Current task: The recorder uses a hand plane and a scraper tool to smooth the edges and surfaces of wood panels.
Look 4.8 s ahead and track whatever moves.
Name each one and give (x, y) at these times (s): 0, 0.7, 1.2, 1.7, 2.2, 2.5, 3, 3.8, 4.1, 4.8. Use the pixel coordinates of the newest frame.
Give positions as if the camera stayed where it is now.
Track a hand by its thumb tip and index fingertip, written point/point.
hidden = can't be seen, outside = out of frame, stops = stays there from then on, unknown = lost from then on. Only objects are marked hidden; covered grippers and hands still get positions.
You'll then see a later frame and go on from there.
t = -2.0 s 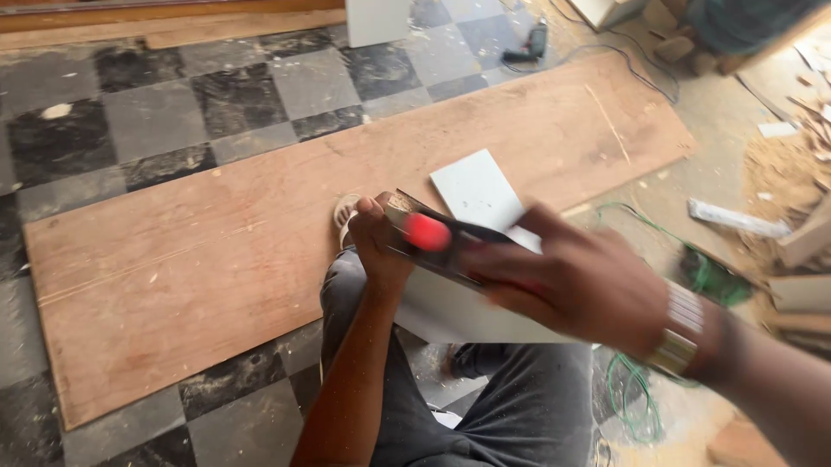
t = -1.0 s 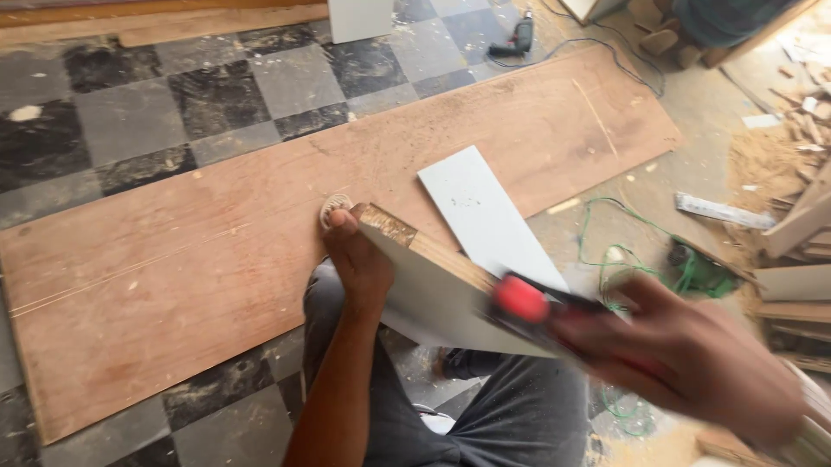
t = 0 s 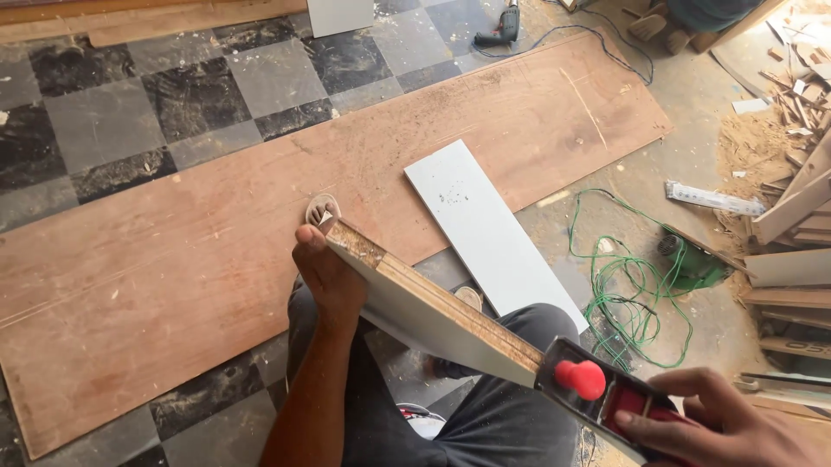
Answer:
black hand plane with red knob: (623, 405) (591, 357) (370, 269) (617, 397) (599, 393) (503, 321) (651, 443) (664, 439) (479, 262) (482, 274)
grey laminated panel with raw edge: (422, 315) (429, 294) (447, 345) (433, 321) (423, 308) (420, 317) (449, 319) (452, 314) (442, 310) (436, 315)
left hand: (299, 238)/(346, 254) (329, 232)/(333, 219) (301, 227)/(338, 232) (316, 226)/(355, 243) (308, 221)/(354, 242) (314, 226)/(351, 248) (327, 232)/(372, 250) (336, 246)/(371, 259) (344, 224)/(356, 221) (318, 219)/(345, 230)
right hand: (651, 461)/(615, 424) (610, 420)/(583, 372) (394, 324)/(392, 291) (629, 460)/(608, 408) outside/(591, 413) (517, 378)/(489, 334) outside/(657, 457) outside/(656, 443) (502, 327)/(485, 286) (496, 330)/(486, 293)

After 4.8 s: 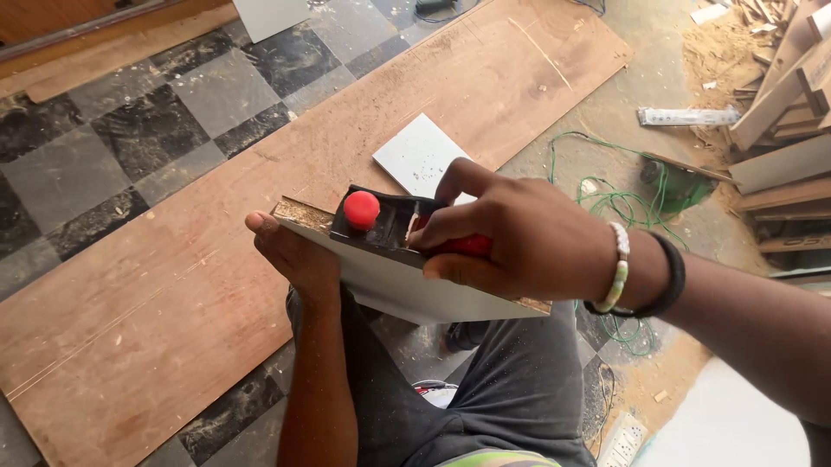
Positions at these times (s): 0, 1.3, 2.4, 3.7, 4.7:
black hand plane with red knob: (408, 230) (509, 271) (420, 254) (422, 227) (405, 258)
grey laminated panel with raw edge: (403, 283) (412, 283) (410, 295) (413, 278) (423, 298)
left hand: (258, 219)/(294, 223) (291, 232)/(277, 236) (251, 236)/(297, 228) (263, 233)/(316, 233) (268, 221)/(297, 231)
right hand: (432, 279)/(417, 247) (527, 322)/(499, 283) (459, 308)/(430, 276) (449, 278)/(419, 247) (441, 314)/(415, 275)

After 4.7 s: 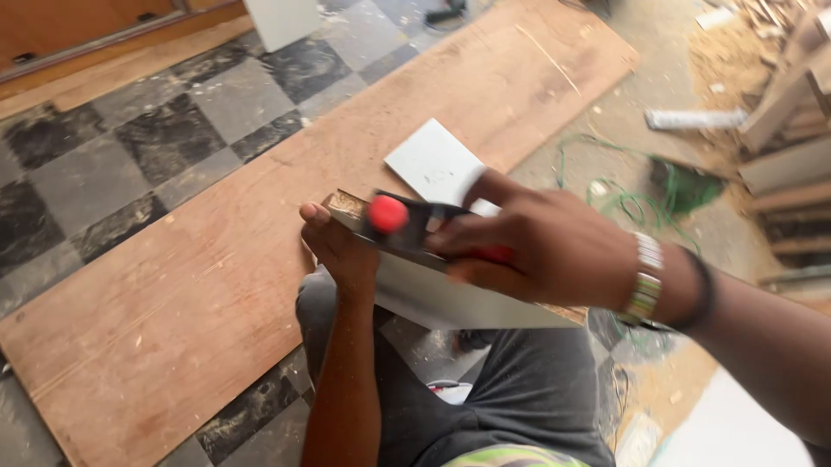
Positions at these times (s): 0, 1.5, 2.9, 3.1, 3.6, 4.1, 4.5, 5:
black hand plane with red knob: (426, 235) (310, 204) (327, 223) (467, 296) (272, 187) (365, 232) (393, 159) (486, 241)
grey laminated panel with raw edge: (435, 292) (439, 307) (438, 311) (414, 295) (444, 292) (419, 298) (410, 288) (416, 287)
left hand: (298, 205)/(322, 219) (336, 216)/(343, 213) (317, 219)/(331, 217) (317, 219)/(342, 220) (323, 215)/(336, 215) (323, 208)/(347, 213) (279, 222)/(312, 233) (280, 212)/(322, 230)
right hand: (455, 287)/(433, 252) (317, 237)/(319, 214) (337, 260)/(335, 229) (477, 344)/(461, 307) (285, 219)/(283, 199) (378, 273)/(372, 243) (401, 159)/(398, 146) (501, 238)/(493, 251)

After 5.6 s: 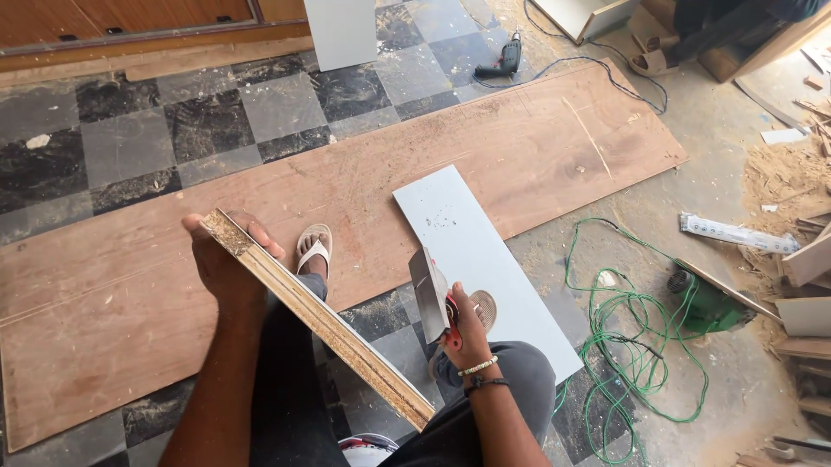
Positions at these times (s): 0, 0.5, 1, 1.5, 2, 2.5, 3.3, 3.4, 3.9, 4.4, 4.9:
black hand plane with red knob: (432, 296) (440, 295) (442, 296) (435, 296) (440, 295) (445, 299) (442, 301) (441, 301) (444, 301) stops
grey laminated panel with raw edge: (322, 322) (321, 326) (329, 322) (327, 336) (321, 340) (332, 337) (346, 337) (350, 339) (349, 334) (326, 345) (335, 340)
left hand: (181, 228)/(256, 239) (226, 223)/(227, 206) (238, 225)/(210, 220) (220, 230)/(204, 219) (211, 240)/(198, 225) (222, 241)/(210, 223) (249, 239)/(227, 219) (253, 240)/(236, 216) (256, 237)/(242, 212) (338, 404)/(311, 278) (366, 375)/(375, 357)
right hand: (458, 285)/(439, 300) (468, 288)/(434, 288) (470, 289)/(436, 286) (465, 289)/(429, 292) (468, 290)/(431, 288) (466, 295)/(432, 293) (462, 295)/(435, 295) (460, 295)/(433, 296) (464, 297)/(435, 296) (474, 298)/(435, 301) (472, 298)/(440, 290)

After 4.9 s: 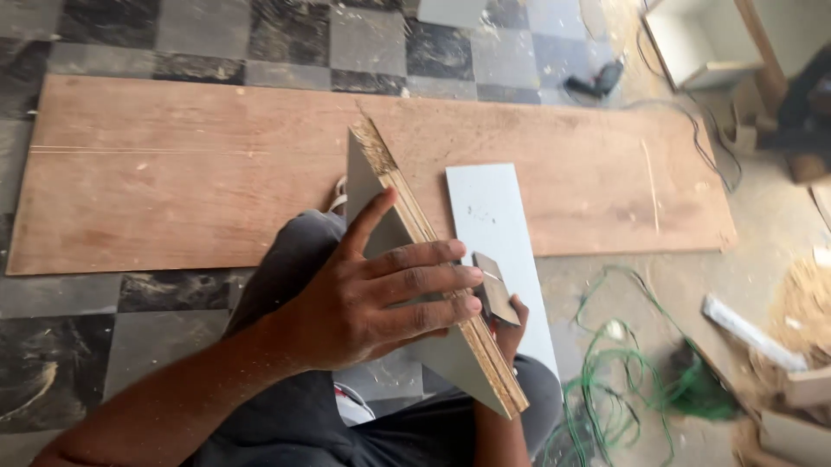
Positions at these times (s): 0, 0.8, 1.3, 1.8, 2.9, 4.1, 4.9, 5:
black hand plane with red knob: (495, 291) (501, 291) (501, 276) (497, 279) (548, 319) (525, 461) (554, 432) (525, 369)
grey laminated panel with raw edge: (435, 279) (449, 277) (443, 264) (439, 271) (455, 285) (425, 275) stops
left hand: (450, 323)/(476, 309) (473, 345)/(478, 299) (450, 340)/(467, 284) (433, 290)/(442, 252) (448, 301)/(455, 239) (402, 226)/(413, 199) (398, 217)/(410, 196) (400, 215)/(410, 195)
right hand: (520, 295)/(489, 276) (526, 303)/(485, 294) (513, 294)/(497, 279) (516, 293)/(487, 284) (573, 337)/(550, 322) outside outside/(537, 436) (501, 442)/(506, 374)

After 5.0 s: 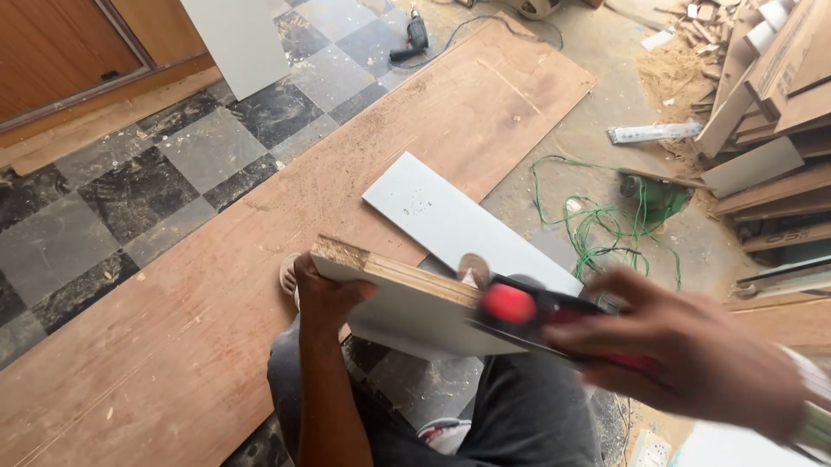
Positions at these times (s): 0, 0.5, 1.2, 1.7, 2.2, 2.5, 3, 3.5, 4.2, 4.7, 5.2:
black hand plane with red knob: (556, 324) (521, 320) (501, 291) (464, 296) (616, 360) (382, 282) (639, 340) (506, 312) (427, 300) (496, 297) (607, 333)
grey laminated panel with raw edge: (422, 309) (409, 306) (411, 304) (412, 315) (431, 327) (421, 316) (438, 299) (409, 314) (432, 332) (422, 316) (419, 298)
left hand: (371, 286)/(362, 262) (367, 285)/(356, 261) (367, 271)/(361, 254) (362, 287)/(355, 271) (374, 314)/(362, 283) (353, 273)/(343, 267) (376, 280)/(369, 260) (363, 299)/(357, 273) (370, 280)/(354, 263) (372, 284)/(363, 265) (357, 281)/(352, 257)
right hand: (584, 387)/(547, 338) (566, 383)/(521, 346) (535, 346)/(498, 308) (503, 352)/(464, 317) (668, 404)/(629, 367) (436, 327)/(394, 296) (676, 397)/(642, 353) (545, 360)/(502, 326) (476, 358)/(440, 317) (535, 347)/(500, 312) (650, 394)/(616, 357)

